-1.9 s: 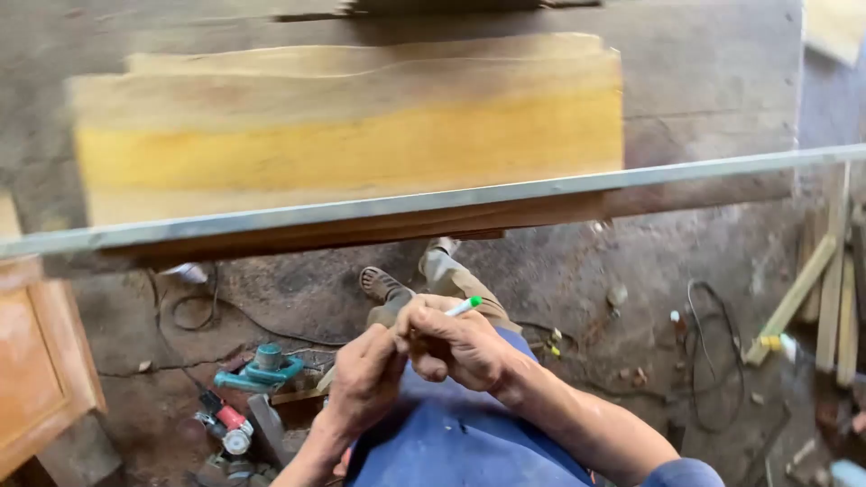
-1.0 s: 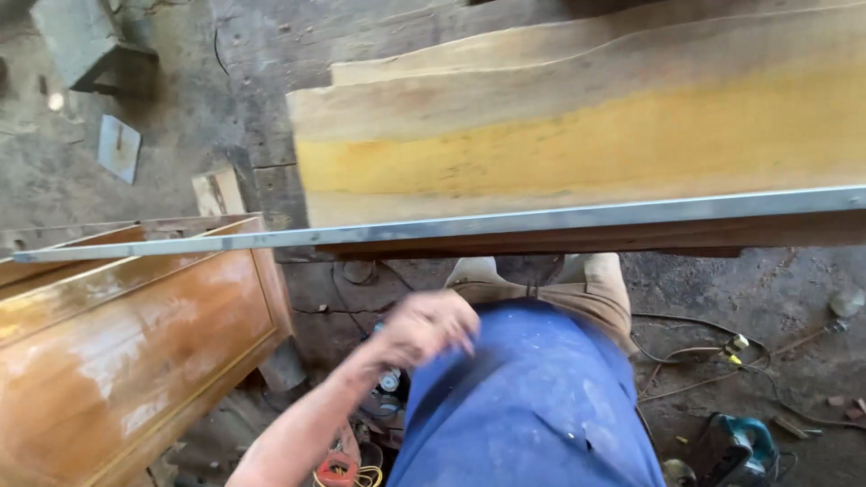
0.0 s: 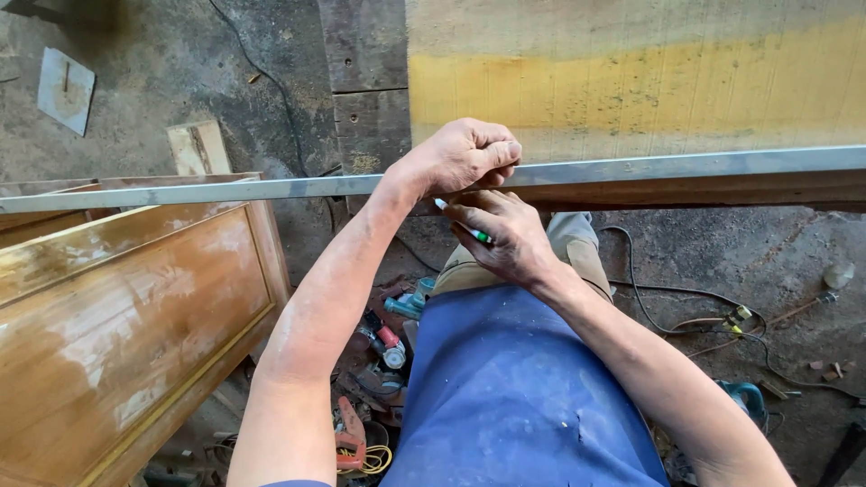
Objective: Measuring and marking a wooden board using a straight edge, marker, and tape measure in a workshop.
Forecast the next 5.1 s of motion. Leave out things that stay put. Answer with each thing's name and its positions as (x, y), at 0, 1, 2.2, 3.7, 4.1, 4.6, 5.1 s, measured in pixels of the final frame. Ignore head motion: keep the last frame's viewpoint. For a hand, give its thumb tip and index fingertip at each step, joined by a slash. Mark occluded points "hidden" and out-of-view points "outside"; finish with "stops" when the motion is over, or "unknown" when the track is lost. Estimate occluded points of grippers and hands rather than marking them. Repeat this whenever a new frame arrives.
white marker with green end: (463, 222) (583, 211) outside (694, 214) outside outside outside
long metal straight edge: (636, 169) (640, 174) (754, 172) (729, 174) (715, 172) (704, 150) (702, 65)
left hand: (520, 149)/(513, 173) (523, 154)/(515, 178) (517, 164)/(504, 171) (507, 159)/(492, 176) (521, 184)/(512, 160) (499, 146)/(497, 134) (492, 51)/(503, 13)
right hand: (452, 221)/(444, 212) (574, 213)/(572, 199) outside (690, 211)/(683, 215) (843, 175)/outside outside outside

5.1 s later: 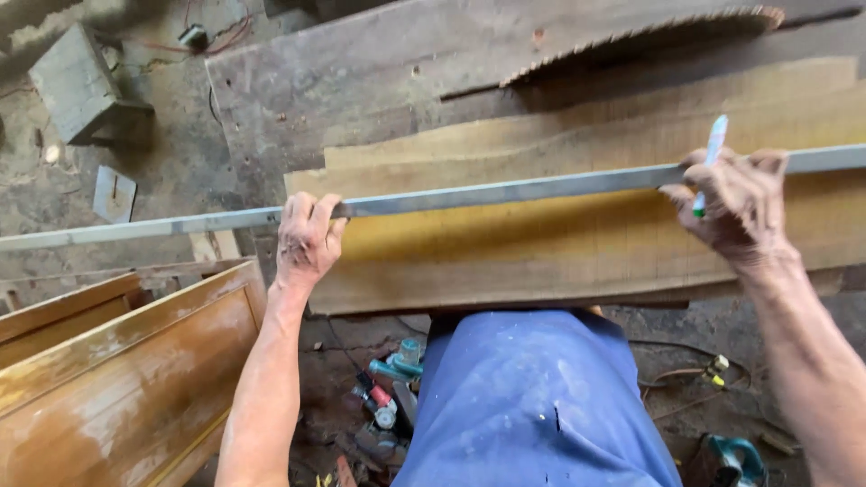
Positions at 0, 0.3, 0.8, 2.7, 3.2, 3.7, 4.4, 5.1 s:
white marker with green end: (710, 162) (699, 141) (782, 134) hidden hidden outside outside outside
long metal straight edge: (541, 188) (555, 173) (550, 192) (525, 187) (537, 182) (574, 220) (555, 213) (562, 204)
left hand: (340, 218)/(336, 200) (333, 203)/(333, 185) (362, 206)/(344, 185) (456, 168)/(443, 152) (455, 172)/(443, 155) (453, 176)/(442, 160) (455, 170)/(442, 158) (461, 172)/(445, 157)
right hand: (676, 175)/(689, 177) (671, 151)/(676, 162) (699, 166)/(751, 139) unknown

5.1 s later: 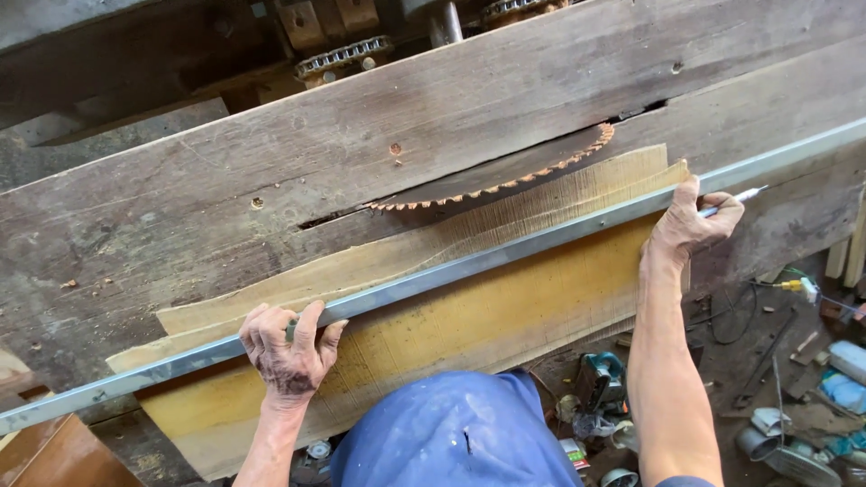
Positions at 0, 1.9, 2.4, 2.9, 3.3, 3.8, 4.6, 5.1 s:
white marker with green end: (732, 202) hidden hidden hidden (721, 197) (550, 303) (436, 298) (354, 369)
long metal straight edge: (447, 273) (418, 265) (395, 268) (431, 234) (422, 276) (422, 286) (399, 301) (391, 251)
left hand: (341, 323)/(317, 304) (351, 319)/(326, 304) (345, 316)/(321, 306) (337, 327)/(313, 309) (331, 346)/(307, 324) (254, 311)/(267, 272) outside outside

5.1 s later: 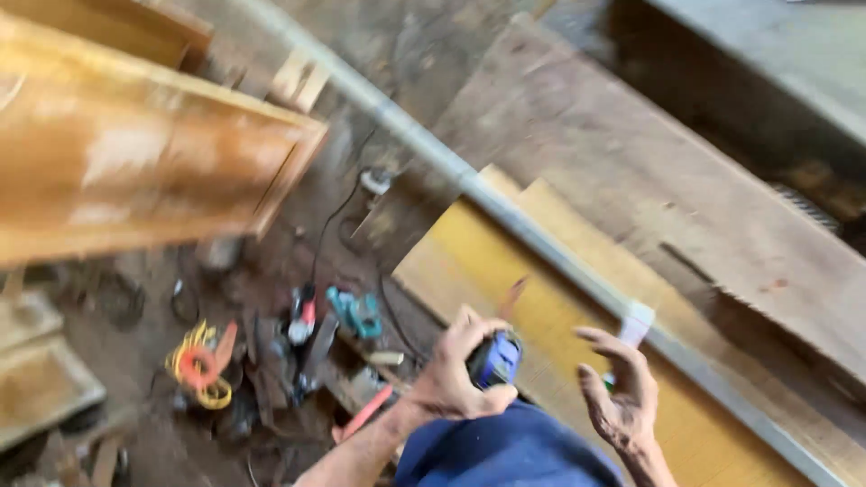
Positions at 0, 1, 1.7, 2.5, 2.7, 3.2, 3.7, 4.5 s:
white marker with green end: (628, 341) (512, 155) (530, 167) outside outside outside outside outside
long metal straight edge: (595, 289) (595, 289) (595, 289) (595, 289) (595, 289) (595, 289) (595, 289) (638, 342)
blue and black tape measure: (495, 360) (359, 322) (359, 322) outside outside outside outside (705, 243)
left hand: (503, 380)/(514, 330) (378, 339)/(386, 313) (376, 341)/(393, 318) outside outside outside outside (707, 263)/(713, 244)
right hand: (579, 369)/(587, 350) (487, 190)/(490, 192) (499, 191)/(504, 199) outside outside outside outside outside

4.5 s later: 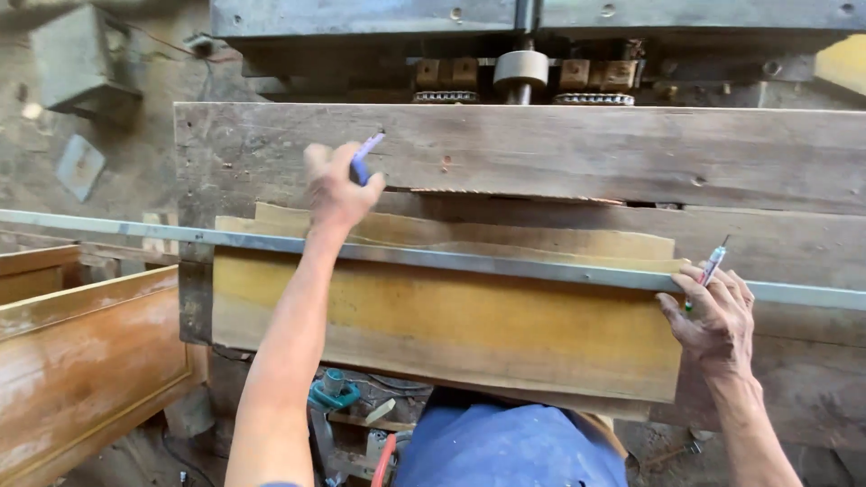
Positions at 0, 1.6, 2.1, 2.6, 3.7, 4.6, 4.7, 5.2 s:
white marker with green end: (705, 277) hidden hidden (697, 345) (223, 229) (391, 237) (409, 240) (533, 258)
long metal straight edge: (453, 261) (453, 285) (433, 270) (434, 271) (340, 260) (392, 253) (401, 253) (427, 252)
blue and black tape measure: (359, 166) (369, 153) stops
left hand: (372, 179)/(358, 165) (373, 264)/(368, 247) (378, 261)/(370, 243) (381, 258)/(379, 247) (372, 282)/(376, 270) (368, 258)/(373, 239) (371, 259)/(378, 242) (373, 259)/(386, 246)
right hand: (666, 291)/(675, 277) (685, 328)/(692, 308) unknown

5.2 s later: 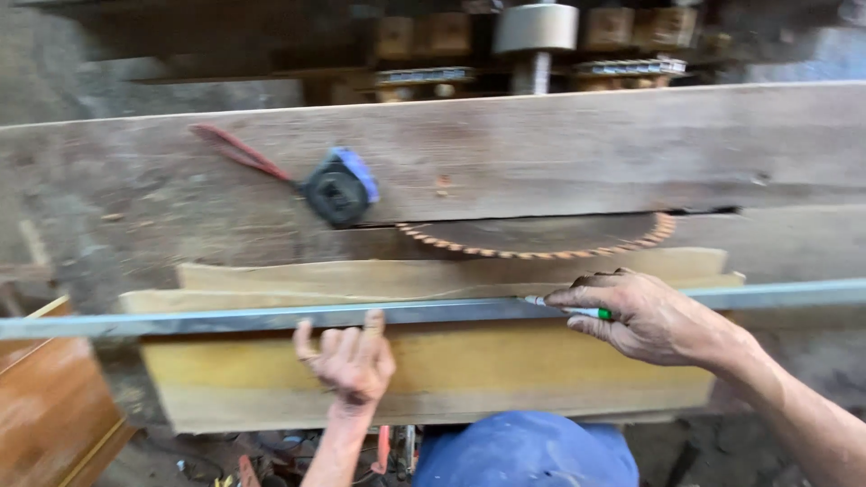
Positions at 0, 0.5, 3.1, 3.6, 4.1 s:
white marker with green end: (568, 307) (741, 305) outside outside hidden
long metal straight edge: (433, 313) (488, 309) (665, 239) stops
yellow wooden board with wavy edge: (433, 358) (433, 358) (553, 392) (543, 317) (610, 291)
right hand: (571, 325)/(549, 302) (743, 320)/(709, 297) outside outside outside

